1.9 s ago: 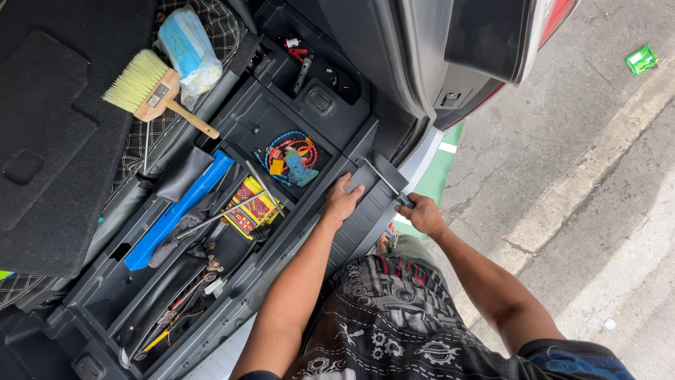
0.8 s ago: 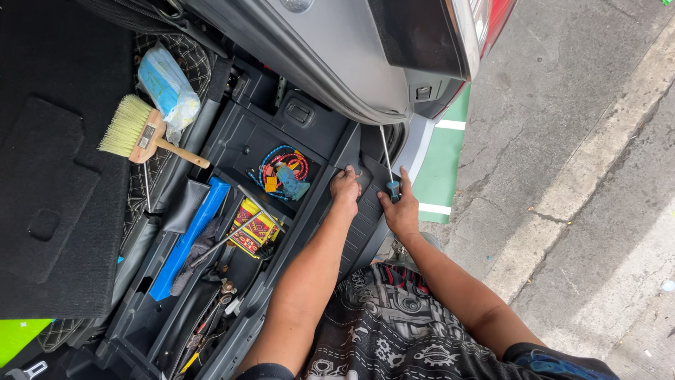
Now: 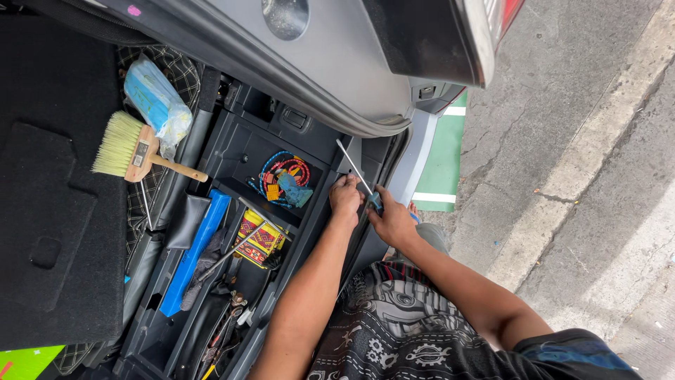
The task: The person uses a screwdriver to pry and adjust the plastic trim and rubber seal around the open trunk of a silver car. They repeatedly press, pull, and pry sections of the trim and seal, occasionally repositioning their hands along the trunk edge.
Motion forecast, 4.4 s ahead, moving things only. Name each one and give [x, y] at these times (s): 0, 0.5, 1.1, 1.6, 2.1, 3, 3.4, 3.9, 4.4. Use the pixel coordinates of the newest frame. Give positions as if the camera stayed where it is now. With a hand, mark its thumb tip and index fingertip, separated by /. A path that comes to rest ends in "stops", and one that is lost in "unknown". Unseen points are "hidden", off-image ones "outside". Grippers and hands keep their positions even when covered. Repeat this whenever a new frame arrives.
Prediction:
blue-handled screwdriver: [362, 177] [362, 190] [256, 136] [277, 147] stops
dark gray plastic sill trim panel: [359, 237] [336, 253] [317, 292] [316, 287] [318, 293] [319, 291] [319, 289] [320, 288] [315, 296]
left hand: [353, 168]/[364, 174] [348, 283]/[337, 255] [316, 315]/[293, 322] [257, 372]/outside [272, 352]/[283, 374] [273, 360]/[284, 361] [277, 362]/outside [305, 331]/[278, 334] [318, 330]/[293, 330]
right hand: [368, 212]/[378, 185] [381, 214]/[380, 189] [271, 167]/[255, 138] [347, 248]/[365, 245] [324, 269]/[349, 263] [328, 276]/[343, 283] [326, 279]/[356, 286] [329, 253]/[354, 259] [353, 235]/[375, 236]

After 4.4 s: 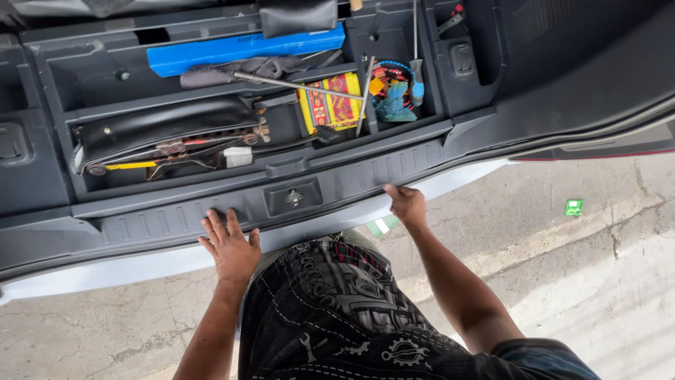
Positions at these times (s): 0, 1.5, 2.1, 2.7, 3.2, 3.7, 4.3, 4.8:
dark gray plastic sill trim panel: [290, 198] [291, 196] [283, 186] stops
left hand: [258, 229]/[229, 209] [327, 214]/[302, 200] [330, 211]/[310, 196] [343, 182]/[347, 161] [353, 193]/[352, 184] [331, 178]/[332, 157] [328, 186]/[328, 158] [338, 196]/[329, 168]
right hand: [380, 181]/[386, 198] [349, 190]/[369, 188] [338, 169]/[350, 181] [382, 183]/[385, 155] [370, 184]/[357, 169] [369, 180]/[353, 167] [368, 180]/[352, 165] [375, 158]/[387, 167]

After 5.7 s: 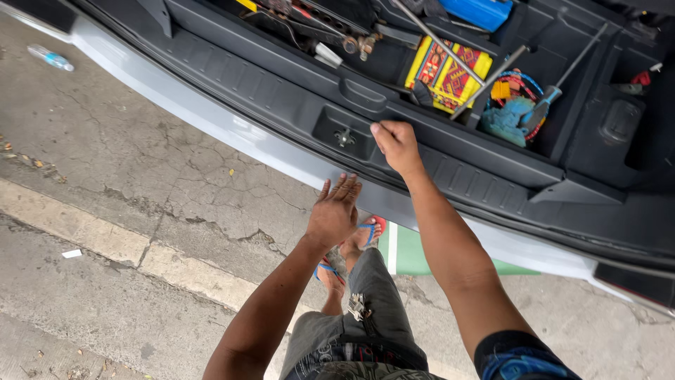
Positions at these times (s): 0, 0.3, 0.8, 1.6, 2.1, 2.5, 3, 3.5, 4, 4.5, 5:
dark gray plastic sill trim panel: [343, 133] [350, 135] [311, 121] [240, 74] [335, 129] stops
left hand: [355, 204]/[355, 180] [252, 120]/[227, 114] [237, 111]/[226, 109] [248, 118]/[230, 113] [249, 115]/[234, 113] [257, 107]/[231, 106] [223, 83]/[209, 74] [226, 56]/[203, 42] [217, 58]/[196, 47] [229, 60]/[206, 46] [219, 52]/[208, 40]
right hand: [375, 127]/[385, 148] [326, 141]/[346, 151] [223, 84]/[250, 96] [117, 84]/[152, 88] [131, 69]/[160, 73] [174, 108]/[169, 99] [196, 24]/outside [229, 35]/[218, 33] [208, 32]/[205, 32] [218, 40]/[214, 25] outside

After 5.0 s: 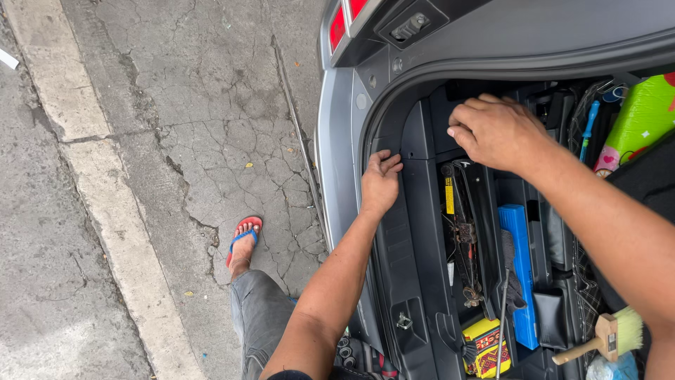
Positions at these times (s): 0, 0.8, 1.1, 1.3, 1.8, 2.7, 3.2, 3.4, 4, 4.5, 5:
left hand: [387, 171]/[386, 149] [379, 192]/[369, 154] [374, 179]/[376, 146] [385, 182]/[373, 131] outside outside outside outside outside outside outside
right hand: [456, 135]/[462, 127] [396, 196]/[426, 166] [396, 307]/[406, 295] [386, 357]/[395, 349] outside outside outside outside outside outside outside

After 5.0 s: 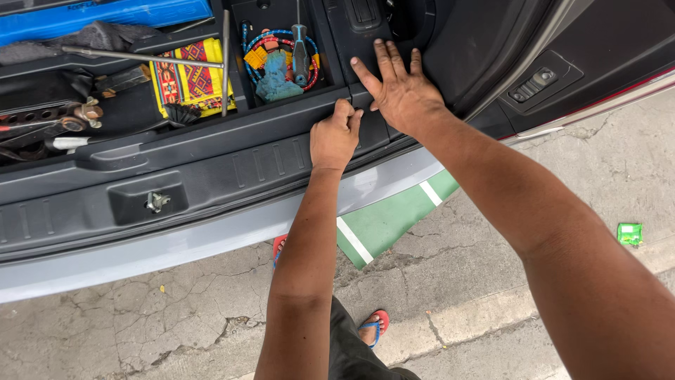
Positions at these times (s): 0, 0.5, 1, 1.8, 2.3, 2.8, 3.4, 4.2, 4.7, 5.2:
left hand: [366, 106]/[351, 109] [356, 128]/[351, 122] [349, 138]/[339, 124] [111, 203]/[119, 218] outside outside outside [98, 214]/[111, 199] unknown
right hand: [367, 105]/[353, 59] [370, 128]/[368, 49] [332, 119]/[345, 141] [359, 102]/[373, 118] unknown

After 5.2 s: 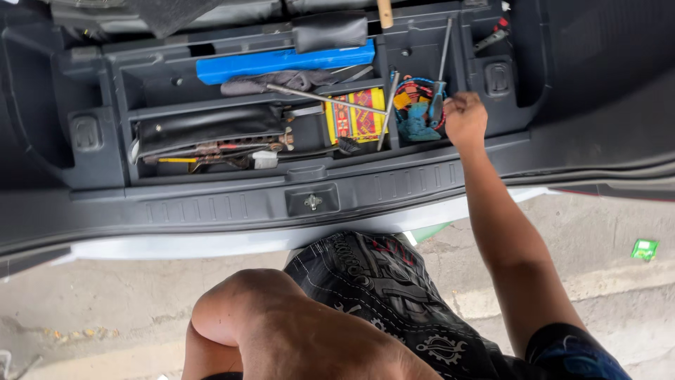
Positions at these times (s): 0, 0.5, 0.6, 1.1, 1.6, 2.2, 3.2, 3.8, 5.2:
blue-handled screwdriver: [440, 81] [458, 73] [407, 96] [195, 216] [185, 223] [147, 178] [169, 190] [159, 204] [190, 195]
left hand: outside/[449, 374] [242, 235]/[237, 229] [188, 249]/[186, 249] [125, 210]/[118, 222] [137, 210]/[129, 215] [144, 209]/[134, 214] [147, 208]/[140, 210] [150, 203]/[143, 211] [151, 205]/[150, 210]
right hand: [445, 95]/[453, 93] [450, 94]/[457, 71] [405, 120]/[410, 97] [212, 223]/[200, 205] [195, 229]/[190, 211] [159, 180]/[153, 186] [173, 198]/[166, 193] [165, 206]/[175, 199] [178, 198]/[183, 200]

